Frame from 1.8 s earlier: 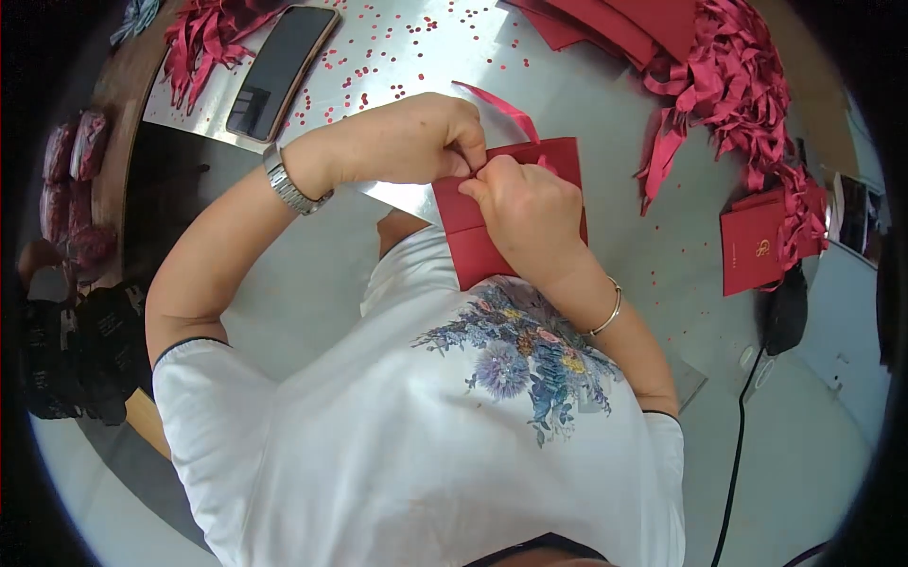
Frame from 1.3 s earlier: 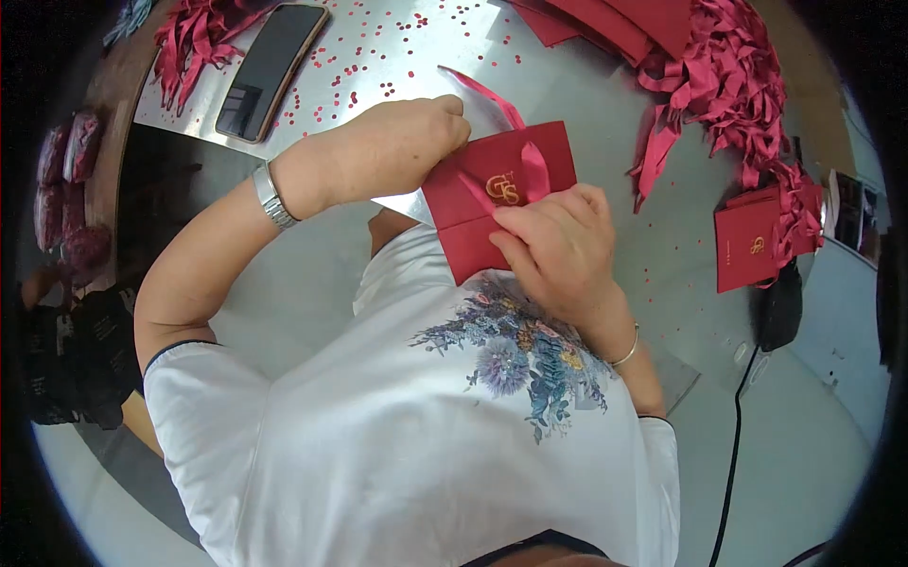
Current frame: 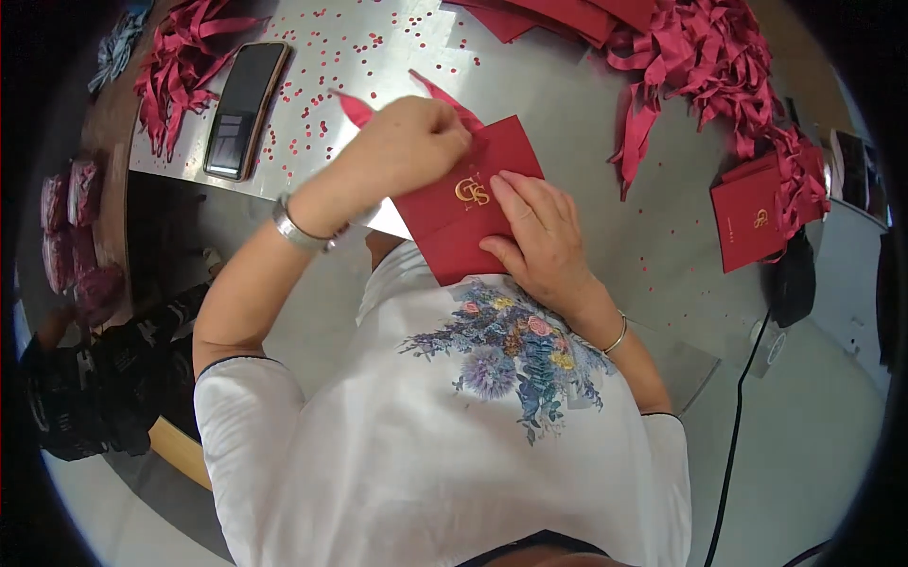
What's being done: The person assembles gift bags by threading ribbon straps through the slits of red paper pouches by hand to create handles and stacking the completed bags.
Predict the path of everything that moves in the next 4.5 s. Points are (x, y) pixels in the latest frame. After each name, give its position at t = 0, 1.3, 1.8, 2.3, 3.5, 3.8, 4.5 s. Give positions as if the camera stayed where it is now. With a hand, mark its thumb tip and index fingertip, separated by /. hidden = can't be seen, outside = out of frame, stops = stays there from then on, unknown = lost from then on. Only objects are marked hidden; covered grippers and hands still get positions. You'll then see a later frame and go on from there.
red paper gift bag: (468, 201) (488, 205) (483, 215) (508, 219) (498, 239) (493, 233) (454, 183)
pink ribbon strap: (440, 108) (470, 146) (475, 147) (505, 156) (501, 165) (501, 162) (478, 70)
left hand: (459, 135)/(452, 139) (450, 117)/(464, 105) (442, 107)/(451, 100) (451, 162)/(458, 136) (516, 120)/(511, 138) (507, 142)/(494, 151) (406, 96)/(429, 84)
right hand: (489, 243)/(496, 179) (496, 144)/(495, 125) (521, 157)/(515, 141) (551, 171)/(548, 147) (536, 187)/(540, 151) (533, 176)/(540, 138) (627, 187)/(627, 177)

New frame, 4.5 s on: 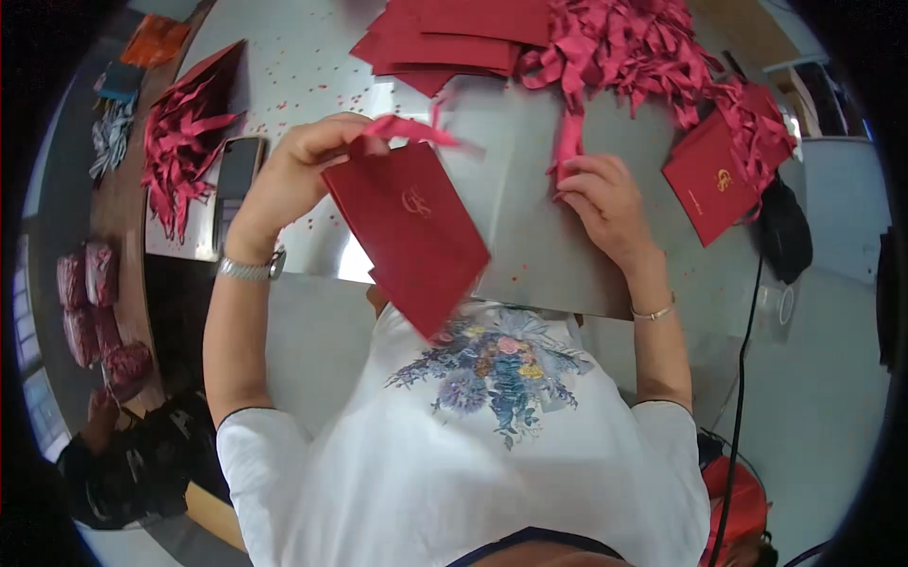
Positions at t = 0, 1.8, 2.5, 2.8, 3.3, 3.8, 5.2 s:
red paper gift bag: (409, 230) (451, 248) (451, 261) (448, 262) (450, 261) (451, 259) (439, 253)
pink ribbon strap: (406, 130) (443, 152) (451, 160) (451, 161) (452, 161) (454, 156) (422, 176)
pink ribbon strap: (569, 142) (509, 146) (502, 160) (498, 159) (499, 159) (496, 148) (507, 227)
left hand: (355, 167)/(370, 153) (431, 211)/(435, 187) (440, 220)/(442, 203) (437, 216)/(441, 200) (439, 219)/(446, 202) (442, 212)/(452, 197) (385, 236)/(382, 214)
right hand: (574, 194)/(570, 185) (457, 202)/(467, 208) (458, 219)/(469, 218) (465, 214)/(473, 218) (467, 215)/(473, 218) (464, 211)/(478, 208) (512, 255)/(506, 215)

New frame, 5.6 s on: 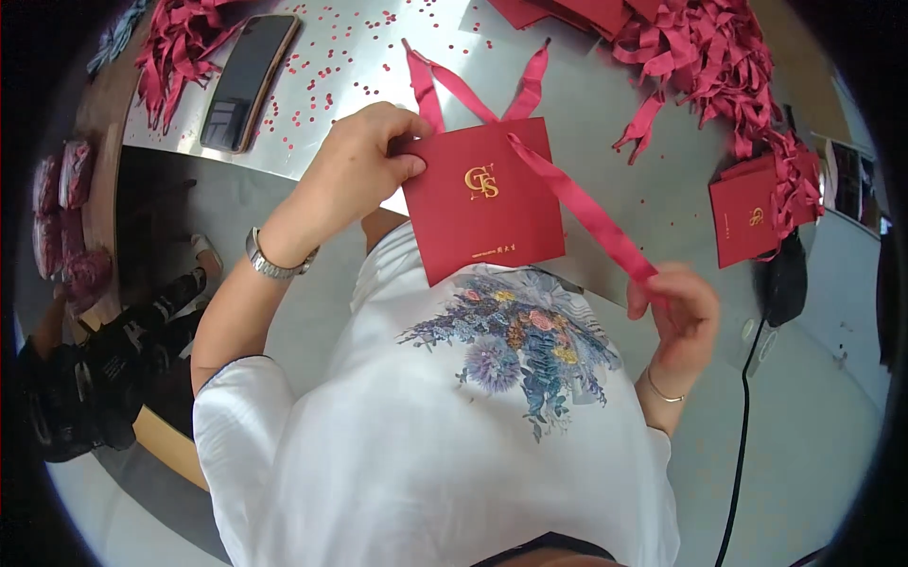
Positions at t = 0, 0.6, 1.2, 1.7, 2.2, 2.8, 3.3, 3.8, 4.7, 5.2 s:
red paper gift bag: (482, 197) (484, 201) (485, 197) (486, 194) (485, 191) (490, 182) (495, 185) (505, 179) (503, 168) (499, 168)
pink ribbon strap: (482, 108) (489, 109) (491, 106) (488, 103) (484, 97) (479, 90) (484, 95) (489, 93) (493, 82) (497, 85)
pink ribbon strap: (590, 215) (552, 195) (528, 183) (516, 163) (491, 200) (494, 175) (498, 180) (542, 138) (508, 199) (476, 128)
left hand: (417, 166)/(421, 141) (437, 161)/(440, 137) (434, 163)/(445, 150) (430, 166)/(439, 148) (440, 156)/(448, 133) (431, 164)/(440, 152) (442, 160)/(447, 153) (441, 141)/(459, 133) (420, 111)/(430, 107) (452, 57)/(479, 51)
right hand: (643, 353)/(645, 278) (553, 293)/(534, 236) (502, 238)/(507, 216) (467, 174)/(478, 181) (462, 165)/(468, 172) (467, 162)/(473, 166) (469, 162)/(472, 171) (468, 160)/(488, 170) (522, 227)/(577, 155) (520, 228)/(556, 159)

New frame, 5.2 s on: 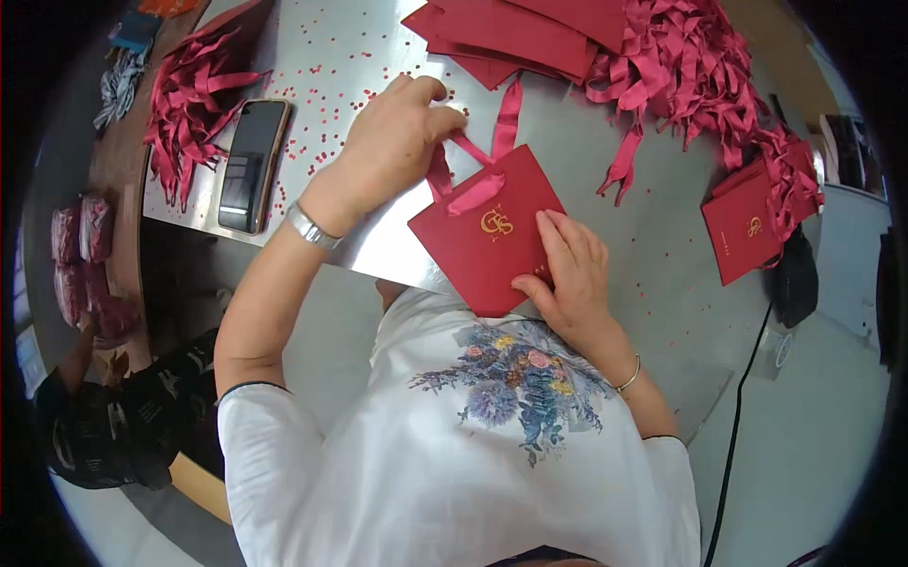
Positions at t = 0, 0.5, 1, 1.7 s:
red paper gift bag: (491, 230) (496, 229) (501, 227) (589, 253)
pink ribbon strap: (480, 149) (485, 144) (492, 139) (616, 197)
pink ribbon strap: (465, 194) (456, 187) (468, 188) (579, 219)
left hand: (433, 128)/(457, 118) (417, 98)/(419, 88) (445, 207)/(428, 202) (509, 204)/(508, 168)

